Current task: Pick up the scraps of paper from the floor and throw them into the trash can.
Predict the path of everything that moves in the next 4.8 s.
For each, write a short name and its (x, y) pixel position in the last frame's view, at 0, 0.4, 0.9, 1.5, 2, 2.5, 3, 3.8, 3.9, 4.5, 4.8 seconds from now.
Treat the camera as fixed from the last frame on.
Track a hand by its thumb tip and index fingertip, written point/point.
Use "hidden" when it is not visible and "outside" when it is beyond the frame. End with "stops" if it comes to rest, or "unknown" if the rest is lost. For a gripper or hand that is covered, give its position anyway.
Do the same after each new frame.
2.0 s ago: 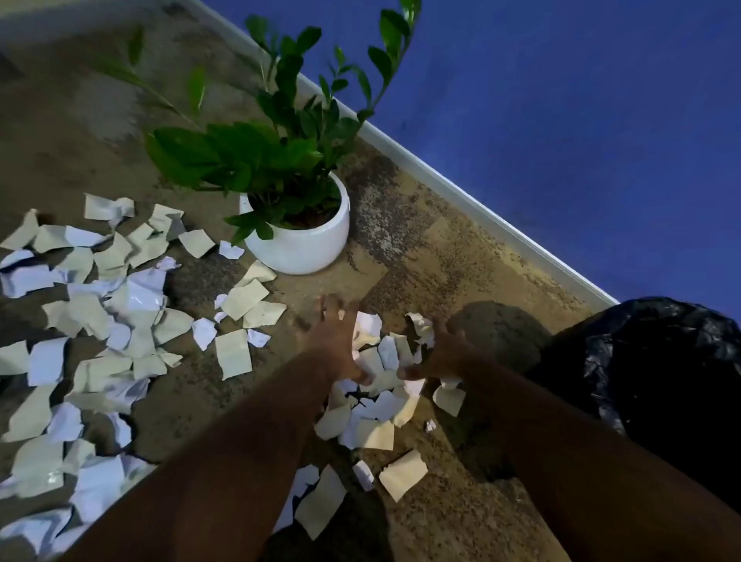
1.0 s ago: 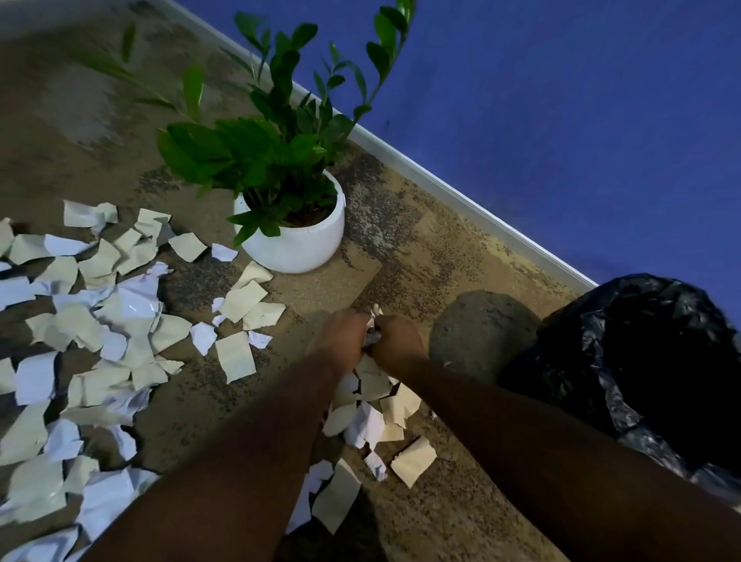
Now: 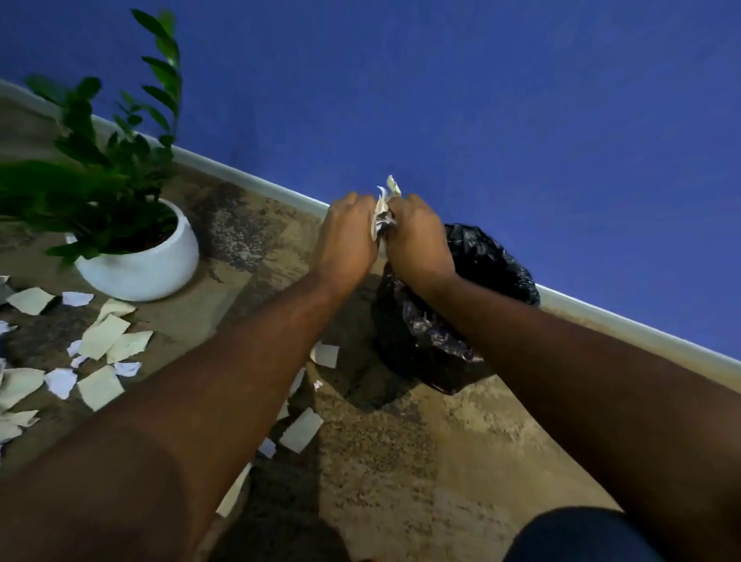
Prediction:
bunch of white and beige paper scraps: (383, 213) (467, 249) hidden hidden hidden hidden hidden hidden hidden hidden hidden
bunch of white and beige paper scraps: (295, 426) (295, 426) (295, 426) (295, 426) (280, 395) (290, 414) (291, 405) (300, 321) (309, 304) (444, 238) (466, 269)
left hand: (373, 224)/(374, 223) (466, 259)/(456, 251) (469, 322)/(460, 251) (312, 343)/(302, 282) (277, 421)/(248, 357) (295, 453)/(266, 370) (283, 422)/(284, 385) (291, 331)/(297, 322) (301, 318)/(308, 304) (433, 244)/(437, 235) (488, 296)/(470, 251)
right hand: (396, 223)/(385, 226) (469, 266)/(464, 245) (466, 275)/(465, 266) (316, 312)/(311, 294) (324, 414)/(293, 347) (305, 432)/(265, 360) (285, 397)/(282, 392) (315, 320)/(305, 324) (320, 306)/(311, 304) (462, 237)/(464, 235) (484, 259)/(483, 259)

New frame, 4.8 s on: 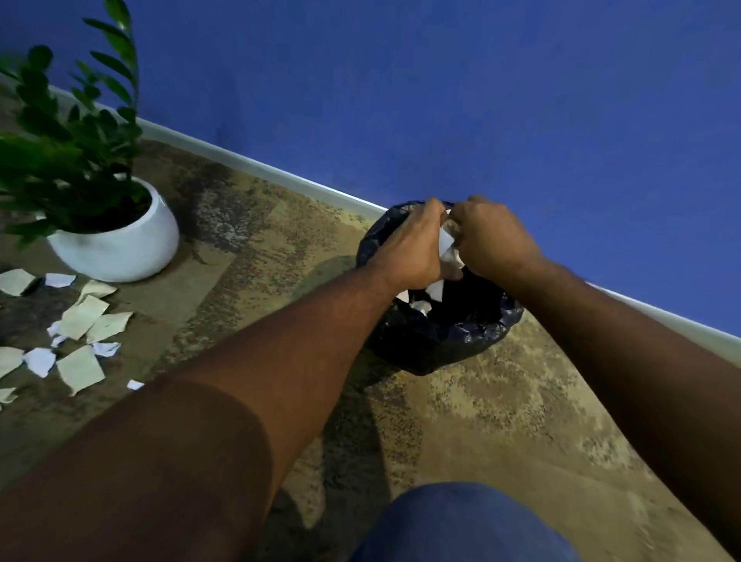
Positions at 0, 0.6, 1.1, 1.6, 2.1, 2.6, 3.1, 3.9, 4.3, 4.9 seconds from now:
small beige paper scrap: (269, 381) (269, 381) (269, 381) (264, 389) (275, 362) (292, 226) (433, 237) hidden hidden hidden
small white paper scrap: (272, 367) (272, 367) hidden hidden hidden (282, 280) (407, 248) hidden hidden hidden
left hand: (463, 273)/(445, 225) (326, 262)/(325, 237) (225, 382)/(240, 361) (215, 386)/(233, 377) (218, 386)/(226, 388) (277, 283)/(283, 282) (391, 247)/(402, 243) (220, 344)/(213, 319) (181, 407)/(184, 366) (175, 400)/(183, 382)
right hand: (461, 233)/(458, 233) (329, 251)/(327, 233) (271, 379)/(244, 344) (272, 396)/(253, 365) (283, 371)/(277, 369) (290, 235)/(291, 236) (436, 254)/(437, 258) (262, 294)/(248, 292) (280, 394)/(264, 374) (249, 452)/(245, 431)

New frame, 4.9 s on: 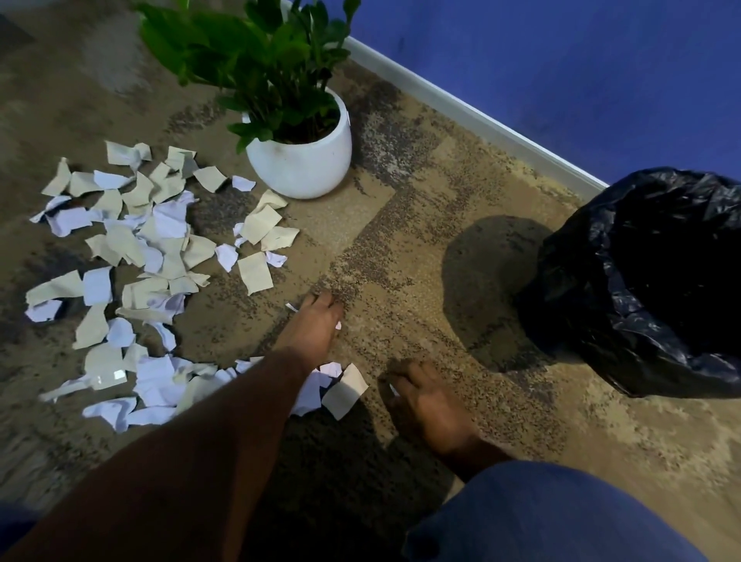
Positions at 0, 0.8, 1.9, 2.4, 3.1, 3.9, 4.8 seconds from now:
thin white paper strip: (313, 315) (389, 217) hidden hidden hidden hidden hidden
small white rectangular paper scrap: (393, 389) (455, 283) hidden hidden hidden hidden hidden
tiny white paper bit: hidden hidden hidden (331, 326) (327, 323) hidden (666, 318)
left hand: (331, 327)/(338, 312) (403, 214)/(406, 216) (645, 219)/(660, 203) (309, 308)/(314, 302) (299, 325)/(297, 327) (355, 283)/(358, 294) (667, 247)/(671, 242)
right hand: (391, 399)/(387, 376) (467, 275)/(449, 271) (703, 220)/(678, 209) (362, 350)/(352, 339) (332, 343)/(332, 329) (388, 302)/(376, 305) (707, 265)/(686, 251)

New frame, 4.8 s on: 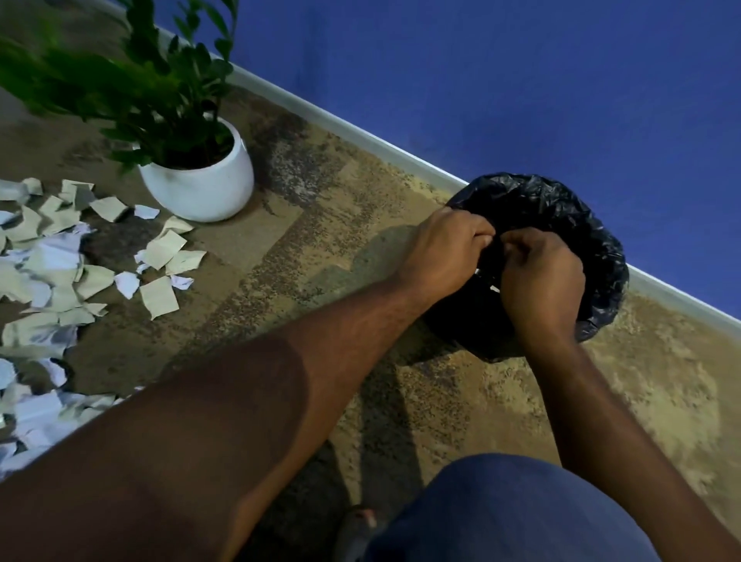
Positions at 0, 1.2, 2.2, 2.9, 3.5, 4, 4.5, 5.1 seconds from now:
small bunch of white and beige paper scraps: hidden (202, 409) (240, 295) (495, 195) (495, 261) hidden hidden hidden
left hand: (486, 231)/(493, 227) (211, 443)/(185, 363) (235, 294)/(240, 300) (468, 194)/(473, 190) unknown
right hand: (519, 243)/(507, 235) (238, 425)/(215, 371) (247, 299)/(252, 300) (488, 205)/(485, 213) (518, 248)/(526, 210) (309, 208)/(303, 168) (181, 286)/(162, 231) (180, 294)/(147, 233)

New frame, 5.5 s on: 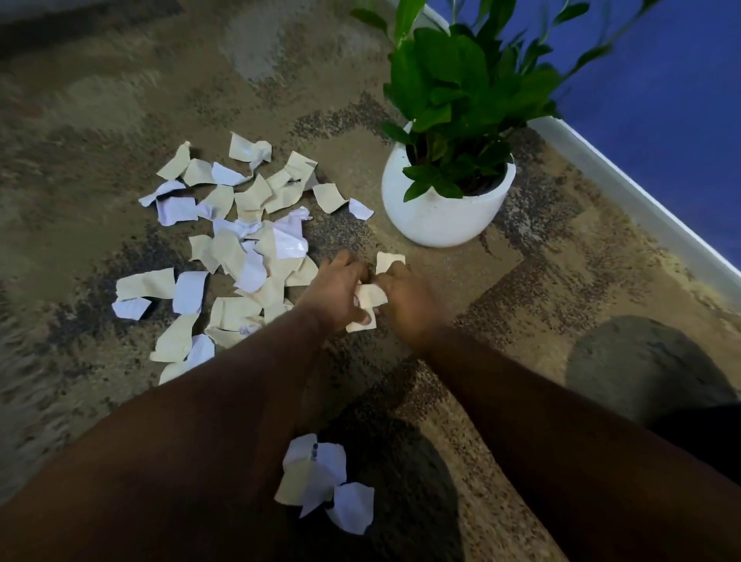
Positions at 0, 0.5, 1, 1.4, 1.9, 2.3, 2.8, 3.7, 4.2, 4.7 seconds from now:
bunch of mostly beige paper scraps: (373, 294) (394, 307) (513, 280) (736, 286) outside hidden hidden hidden hidden hidden
large bunch of white and beige paper scraps: (261, 256) (261, 256) (261, 256) (261, 256) (261, 256) (261, 256) (261, 256) (261, 256) (255, 270) (271, 287)
left hand: (369, 324)/(363, 283) (381, 303)/(381, 296) (461, 284)/(454, 272) (688, 315)/(679, 311) outside outside outside (253, 327)/(220, 221) (265, 307)/(239, 214) (265, 291)/(260, 262)
right hand: (380, 303)/(374, 285) (408, 322)/(405, 321) (523, 284)/(528, 266) outside outside outside outside (304, 356)/(307, 236) (268, 326)/(248, 221) (274, 309)/(265, 266)

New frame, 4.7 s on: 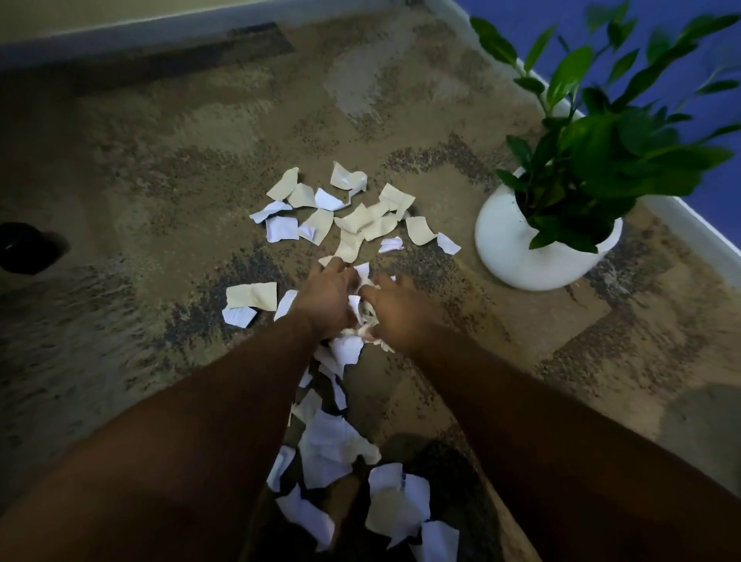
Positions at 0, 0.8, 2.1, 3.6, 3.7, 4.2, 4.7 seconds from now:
large bunch of white and beige paper scraps: (362, 311) (457, 326) outside hidden hidden hidden hidden
loose bunch of white and beige paper scraps: (257, 301) (257, 301) (257, 301) (257, 301) (257, 301) (257, 301) (311, 347)
left hand: (358, 314)/(355, 286) (460, 323)/(467, 311) outside outside (686, 376)/(673, 326) (403, 317)/(403, 289) (314, 343)/(280, 277)
right hand: (367, 333)/(361, 290) (490, 337)/(488, 332) outside outside outside (482, 352)/(472, 340) (349, 341)/(360, 306)

